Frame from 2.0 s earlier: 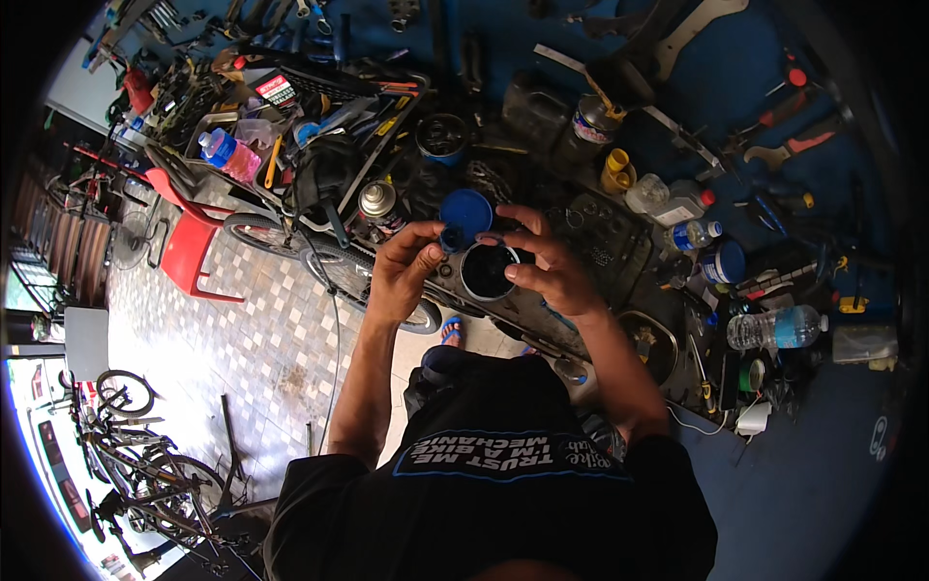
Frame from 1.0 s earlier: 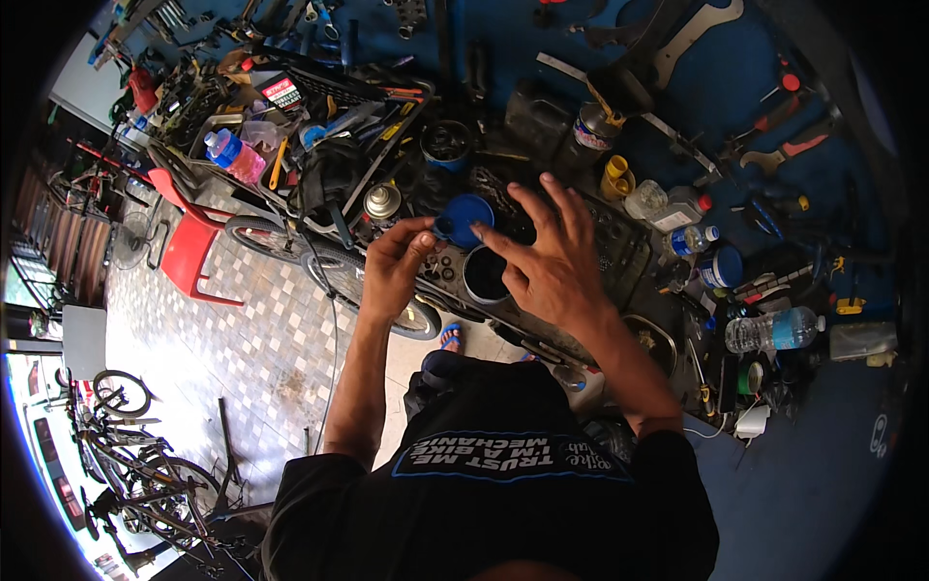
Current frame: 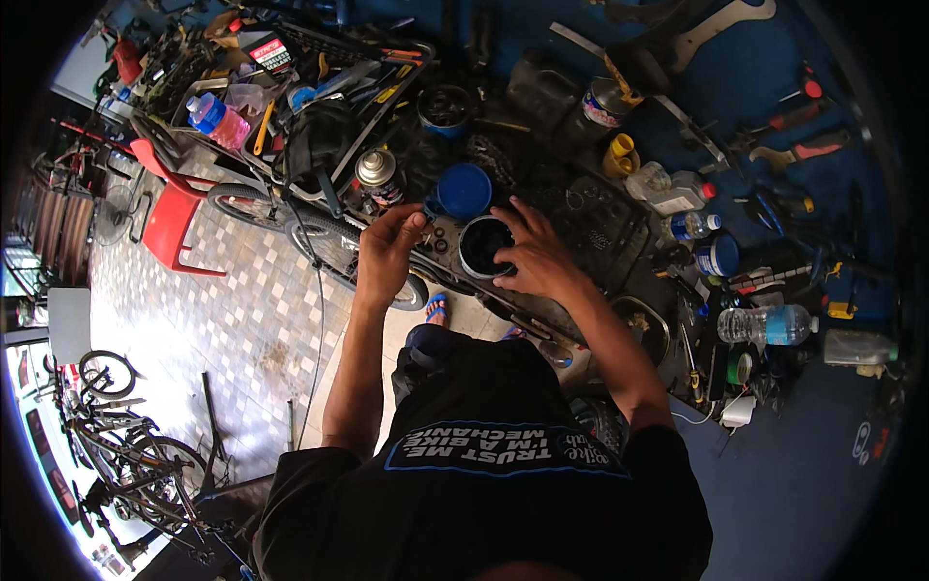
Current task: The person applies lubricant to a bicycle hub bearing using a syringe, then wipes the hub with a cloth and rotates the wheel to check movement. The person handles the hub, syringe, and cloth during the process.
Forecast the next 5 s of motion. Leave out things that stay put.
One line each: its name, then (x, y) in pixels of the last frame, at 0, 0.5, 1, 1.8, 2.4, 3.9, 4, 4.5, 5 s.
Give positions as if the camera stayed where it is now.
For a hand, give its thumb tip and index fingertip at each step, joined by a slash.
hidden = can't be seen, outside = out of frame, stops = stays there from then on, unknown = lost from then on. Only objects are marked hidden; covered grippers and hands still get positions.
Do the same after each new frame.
blue syringe barrel: (431, 209) (435, 211) (436, 211) (450, 221) (449, 224) (453, 226) (443, 224) (417, 203) (414, 204)
left hand: (420, 214)/(424, 209) (424, 216)/(426, 211) (424, 218)/(427, 213) (436, 227)/(445, 214) (434, 231)/(440, 217) (437, 234)/(439, 217) (429, 227)/(429, 212) (406, 211)/(407, 199) (404, 213)/(407, 202)
right hand: (502, 284)/(501, 264) (498, 281)/(504, 260) (499, 284)/(509, 264) (481, 273)/(465, 225) (500, 258)/(476, 242) (488, 273)/(469, 231) (490, 279)/(471, 247) (491, 284)/(488, 272) (502, 293)/(510, 262)

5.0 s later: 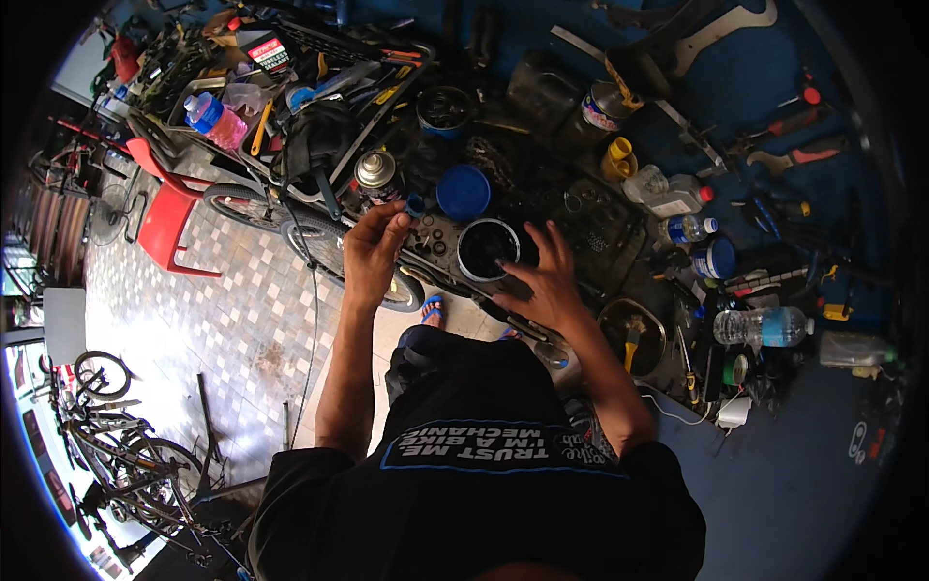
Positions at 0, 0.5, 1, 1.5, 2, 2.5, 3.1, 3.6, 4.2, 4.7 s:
blue syringe barrel: (414, 206) (416, 206) (396, 207) (306, 237) (274, 163) (268, 155) (252, 140) (281, 120) (261, 121) (355, 243)
left hand: (404, 215)/(406, 204) (406, 218)/(409, 206) (387, 217)/(393, 210) (337, 226)/(334, 243) (292, 161)/(276, 162) (286, 140)/(283, 138) (267, 119)/(271, 125) (309, 110)/(297, 120) (290, 106)/(285, 109) (384, 243)/(382, 241)
right hand: (500, 295)/(508, 264) (531, 286)/(539, 263) (521, 306)/(514, 263) (463, 230)/(458, 186) (313, 185)/(293, 135) (314, 201)/(303, 168) (337, 132)/(293, 137) (410, 155)/(354, 160) (469, 209)/(473, 166) (492, 213)/(495, 199)

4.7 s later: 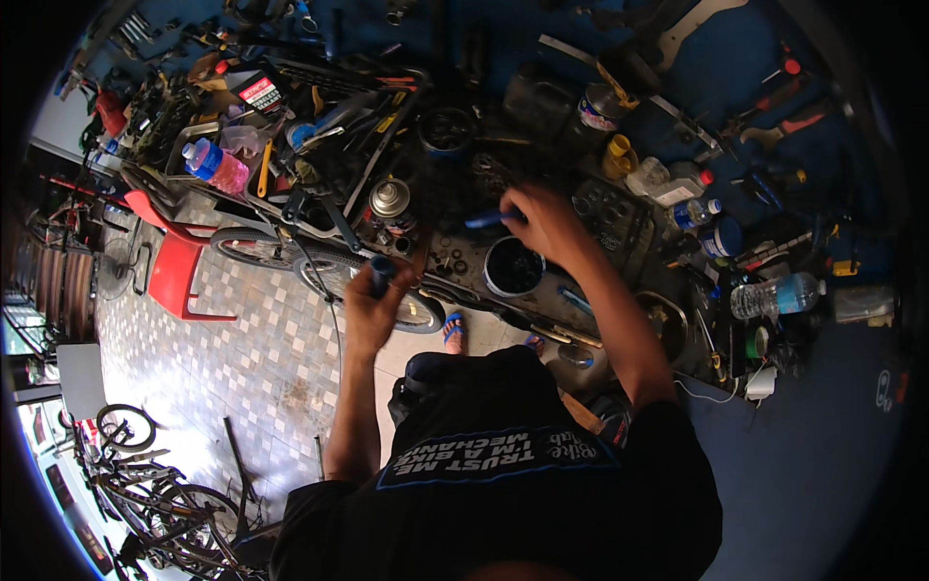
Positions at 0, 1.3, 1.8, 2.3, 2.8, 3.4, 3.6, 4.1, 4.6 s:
blue round lid: (491, 219) (495, 250) (514, 247) stops
white tub of dark grease: (514, 266) (488, 262) hidden hidden hidden hidden hidden hidden hidden
blue syringe barrel: (380, 273) (429, 256) (521, 288) (564, 276) (582, 279) (584, 277) (585, 282) (601, 307) (646, 287)
light blue syringe plunger: (575, 301) (575, 301) (573, 300) (620, 285) (625, 286) (626, 285) (625, 287) (653, 319) (683, 312)
left hand: (409, 270)/(407, 268) (456, 267)/(440, 260) (528, 300)/(521, 279) (565, 291)/(567, 266) (577, 291)/(585, 266) (581, 291)/(588, 267) (580, 295)/(589, 271) (592, 324)/(601, 292) (572, 275)/(564, 246)
right hand: (507, 227)/(509, 213) (505, 272)/(515, 259) (580, 313)/(587, 299) (630, 302)/(630, 283) (638, 305)/(637, 287) (637, 299)/(633, 282) (635, 300)/(631, 283) (676, 323)/(626, 291) (717, 318)/(652, 288)

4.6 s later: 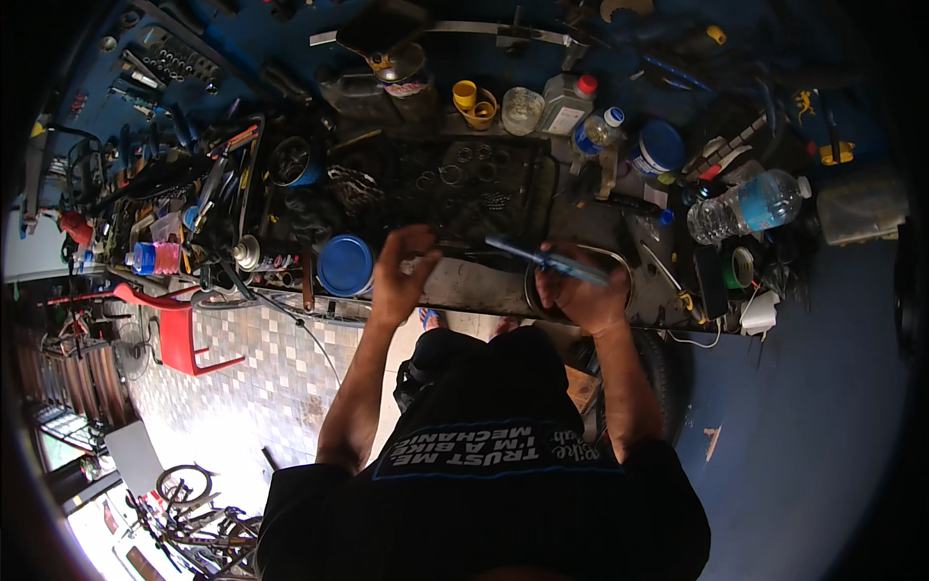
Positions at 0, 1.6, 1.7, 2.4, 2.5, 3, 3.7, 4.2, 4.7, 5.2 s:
blue syringe barrel: (520, 251) (582, 196) (588, 196) (563, 218) (570, 212) (528, 207) (421, 243) (417, 237) (421, 233) (417, 226)
light blue syringe plunger: (578, 270) (642, 207) (648, 209) (620, 174) (619, 167) (605, 175) (557, 240) (544, 232) (544, 230) (531, 228)
small metal hub bearing body: hidden hidden hidden hidden hidden (425, 193) (406, 227) (401, 225) (409, 221) (417, 222)
left hand: (440, 259)/(424, 231) (461, 169)/(462, 159) (463, 169)/(464, 159) (462, 164)/(462, 155) (463, 162)/(459, 155) (407, 191)/(423, 194) (374, 237)/(395, 222) (373, 234)/(397, 220) (379, 230)/(402, 220) (385, 227)/(407, 220)
right hand: (628, 268)/(540, 247) (636, 201)/(616, 189) (641, 200)/(621, 190) (618, 180)/(600, 158) (613, 176)/(593, 151) (674, 167)/(577, 203) (700, 243)/(505, 280) (677, 234)/(501, 267) (672, 236)/(514, 258) (655, 222)/(505, 254)

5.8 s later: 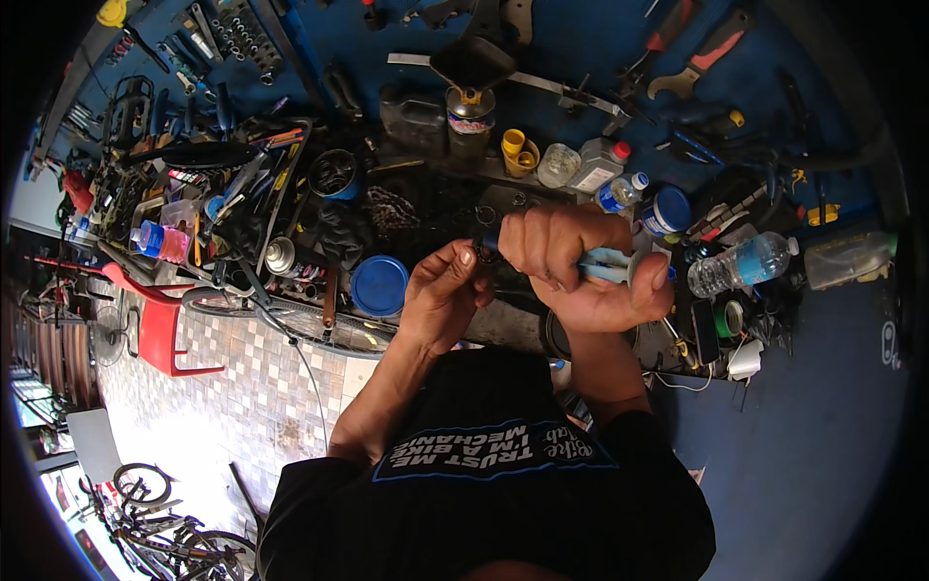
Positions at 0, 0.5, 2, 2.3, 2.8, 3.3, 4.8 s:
blue syringe barrel: (515, 247) (519, 258) (483, 212) hidden hidden hidden (453, 245)
light blue syringe plunger: (608, 266) (609, 270) (470, 203) (463, 264) (448, 307) (460, 221) (460, 274)
small metal hub bearing body: (480, 251) (477, 245) (374, 264) (402, 253) (425, 252) (423, 256) (428, 246)
left hand: (461, 251)/(475, 252) (450, 246)/(465, 240) (359, 273)/(367, 265) (386, 264)/(396, 252) (412, 265)/(418, 252) (411, 259)/(413, 247) (392, 240)/(429, 250)
right hand: (692, 268)/(576, 285) (686, 272)/(581, 291) (469, 217)/(473, 208) (443, 252)/(445, 241) (462, 280)/(443, 268) (437, 254)/(440, 249) (453, 259)/(449, 238)

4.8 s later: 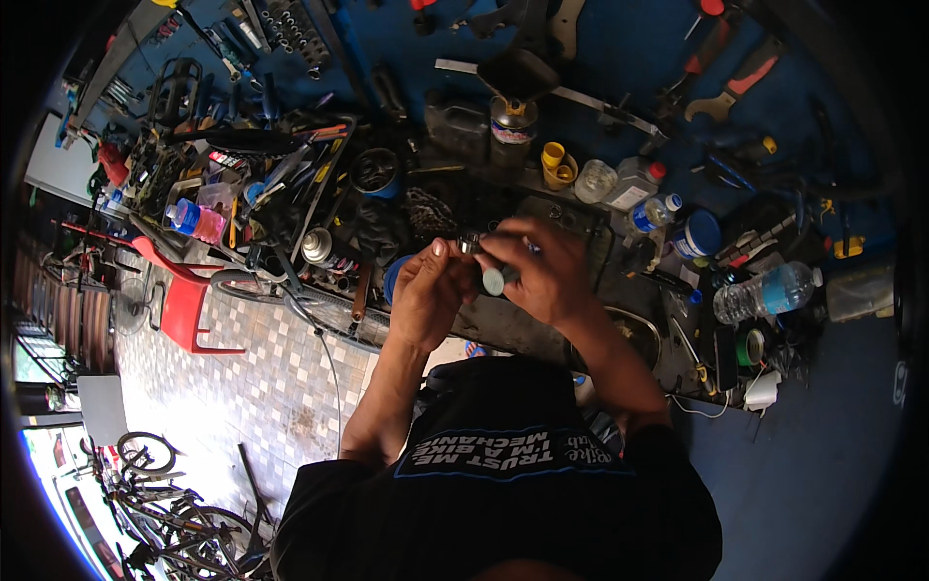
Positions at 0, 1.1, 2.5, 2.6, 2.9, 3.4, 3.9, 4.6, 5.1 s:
blue syringe barrel: (489, 250) (537, 260) (541, 271) (539, 269) hidden hidden hidden (510, 250) (493, 260)
light blue syringe plunger: (493, 279) (643, 260) (635, 278) (632, 271) (561, 177) (495, 226) (503, 251) (506, 236) (480, 253)
small metal hub bearing body: (464, 248) (488, 253) (502, 266) (501, 270) (444, 279) (430, 267) (445, 251) (451, 256) (453, 260)
left hand: (431, 240)/(465, 253) (463, 259)/(480, 250) (478, 265)/(492, 267) (480, 271)/(494, 274) (424, 278)/(438, 278) (412, 273)/(423, 271) (424, 254)/(438, 250) (441, 256)/(446, 249) (443, 261)/(449, 251)
right hand: (488, 264)/(486, 243) (713, 254)/(608, 283) (692, 271)/(605, 301) (691, 262)/(603, 294) (529, 178)/(534, 195) (501, 234)/(498, 221) (469, 239)/(470, 224) (468, 259)/(467, 247) (462, 267)/(473, 257)

